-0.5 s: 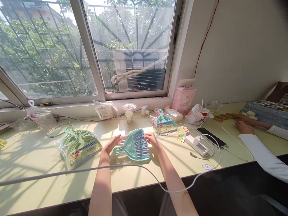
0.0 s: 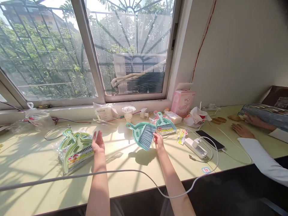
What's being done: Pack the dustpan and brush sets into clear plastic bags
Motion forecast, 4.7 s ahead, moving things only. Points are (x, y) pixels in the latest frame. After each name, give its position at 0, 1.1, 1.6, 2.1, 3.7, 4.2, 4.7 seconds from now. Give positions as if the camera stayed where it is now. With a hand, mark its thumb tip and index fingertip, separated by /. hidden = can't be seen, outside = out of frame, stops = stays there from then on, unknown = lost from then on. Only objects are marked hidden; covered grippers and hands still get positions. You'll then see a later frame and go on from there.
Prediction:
teal dustpan: (140, 134) (141, 137) (124, 141) (130, 145) (138, 147) (137, 146) (134, 137)
teal hand brush: (144, 135) (144, 136) (152, 139) (151, 156) (138, 147) (137, 146) (135, 138)
left hand: (95, 132)/(99, 130) (143, 143)/(141, 134) (118, 131)/(119, 134) (118, 135)/(120, 137) (135, 137)/(134, 137) (135, 138)/(134, 138) (132, 135)/(130, 135)
right hand: (150, 131)/(155, 135) (139, 137)/(141, 133) (151, 136)/(150, 134) (147, 140)/(150, 143) (135, 133)/(137, 135) unknown

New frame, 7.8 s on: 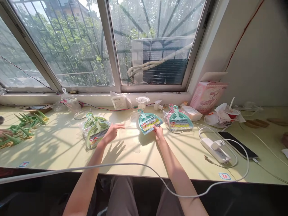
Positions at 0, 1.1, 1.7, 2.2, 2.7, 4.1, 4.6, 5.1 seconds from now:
teal dustpan: (148, 122) (152, 123) (146, 129) (143, 126) (141, 123) (134, 133) (136, 133) (148, 125)
teal hand brush: (148, 122) (152, 123) (147, 130) (144, 125) (142, 123) (135, 133) (137, 134) (148, 125)
yellow printed label card: (150, 125) (155, 126) (149, 130) (145, 129) (144, 127) (138, 136) (141, 137) (151, 131)
clear plastic bag: (130, 124) (131, 126) (127, 121) (135, 119) (137, 122) (133, 133) (136, 134) (148, 126)
left hand: (116, 131)/(123, 130) (138, 132)/(138, 128) (129, 126)/(132, 124) (137, 127)/(142, 125) (132, 119)/(124, 114) (132, 121)/(136, 115) (135, 122)/(143, 118) (140, 122)/(145, 119)
right hand: (151, 125)/(155, 124) (157, 125)/(161, 123) (151, 129)/(155, 126) (145, 128)/(149, 127) (145, 126)/(149, 126) (141, 133)/(143, 131) (142, 128)/(144, 130) (154, 125)/(152, 126)

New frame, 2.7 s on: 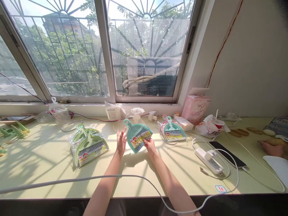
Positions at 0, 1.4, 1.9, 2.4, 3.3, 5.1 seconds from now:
teal dustpan: (137, 135) (129, 145) (131, 146) (144, 136) (144, 133) (134, 136)
teal hand brush: (138, 134) (130, 146) (132, 146) (144, 137) (144, 133) (134, 135)
yellow printed label card: (140, 139) (135, 149) (138, 150) (147, 143) (147, 138) (135, 140)
clear plastic bag: (133, 133) (128, 146) (131, 147) (144, 138) (144, 134) (135, 138)
left hand: (127, 131)/(119, 125) (128, 132)/(132, 126) (131, 134)/(138, 129) (136, 133)/(140, 130) (145, 143)/(140, 133) (130, 138)/(131, 136)
right hand: (141, 138)/(144, 137) (137, 146)/(138, 143) (137, 140)/(139, 142) (149, 137)/(148, 138) (145, 138)/(149, 137) (149, 141)/(147, 141)

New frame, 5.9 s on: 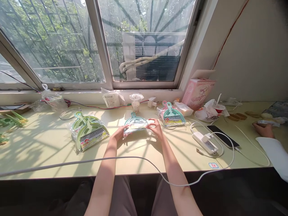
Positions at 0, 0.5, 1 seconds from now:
teal dustpan: (135, 124) (138, 121) (140, 120)
right hand: (145, 126)/(146, 127) (147, 121)/(149, 123) (148, 123)/(149, 123)

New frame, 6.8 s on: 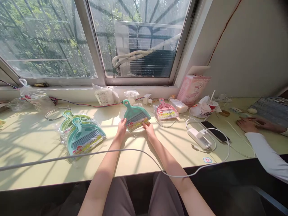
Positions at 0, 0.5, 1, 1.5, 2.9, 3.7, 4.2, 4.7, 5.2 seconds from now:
teal dustpan: (135, 115) (134, 119) (137, 117) (129, 116) (131, 125) (136, 125) (140, 126) stops
teal hand brush: (136, 116) (135, 120) (137, 118) (131, 117) (159, 138) (136, 126) (140, 127) stops
yellow printed label card: (138, 123) (137, 126) (140, 125) (170, 121) (182, 146) stops
clear plastic bag: (135, 118) (122, 120) (101, 117) stops
left hand: (128, 116)/(128, 116) (117, 115)/(120, 113) (131, 117)/(134, 118) (123, 117)/(125, 116) (120, 119)/(117, 123) (131, 118)/(130, 118) (138, 123)/(137, 121) stops
right hand: (141, 121)/(144, 121) (138, 120)/(142, 122) (141, 120)/(144, 121) (169, 112)/(161, 116) (162, 128)/(160, 129) (141, 117)/(144, 119) (142, 118)/(143, 118) unknown

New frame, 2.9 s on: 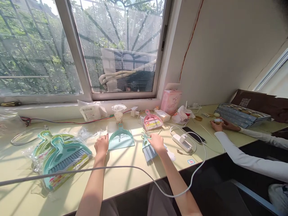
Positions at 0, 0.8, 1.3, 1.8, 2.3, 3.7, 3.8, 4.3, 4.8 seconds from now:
teal dustpan: (121, 139) (126, 139) (129, 139) (129, 140) (129, 140) (126, 135) stops
teal hand brush: (149, 149) (126, 139) (129, 141) (129, 141) (129, 141) (127, 137) (127, 138) (127, 138) (126, 136)
yellow printed label card: (170, 154) (170, 154) (170, 154) (170, 154) (170, 154) (157, 159) (156, 162) (139, 160) (126, 138)
left hand: (109, 134)/(106, 139) (120, 132)/(120, 132) (128, 136)/(126, 134) (127, 136)/(126, 135) (127, 137)/(127, 135) (123, 133)/(120, 135) (123, 133)/(120, 135) (124, 133)/(121, 136) (123, 131)/(122, 136)
right hand: (150, 139)/(149, 140) (130, 131)/(133, 132) (132, 131)/(132, 131) unknown

